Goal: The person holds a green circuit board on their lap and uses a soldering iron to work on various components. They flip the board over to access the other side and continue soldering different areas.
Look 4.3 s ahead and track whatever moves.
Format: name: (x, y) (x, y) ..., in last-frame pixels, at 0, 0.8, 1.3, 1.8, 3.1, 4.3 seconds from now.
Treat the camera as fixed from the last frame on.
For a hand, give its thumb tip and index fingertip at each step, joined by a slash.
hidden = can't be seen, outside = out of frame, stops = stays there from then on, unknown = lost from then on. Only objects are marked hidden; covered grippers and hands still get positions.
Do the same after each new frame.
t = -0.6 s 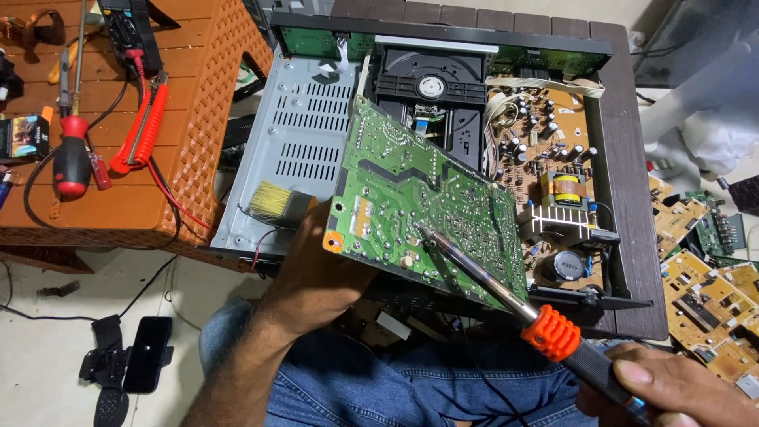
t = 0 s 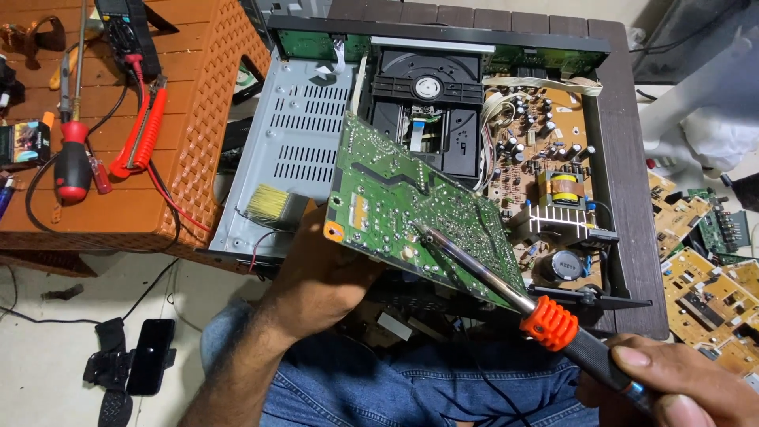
soldering iron with orange collar: (550, 324) (557, 318) (557, 314) (558, 317) (553, 318) (574, 319)
right hand: (670, 391)/(623, 338) (693, 380)/(626, 331) (696, 374)/(635, 328) (700, 379)/(627, 334) (675, 389)/(611, 331) (707, 405)/(652, 336)

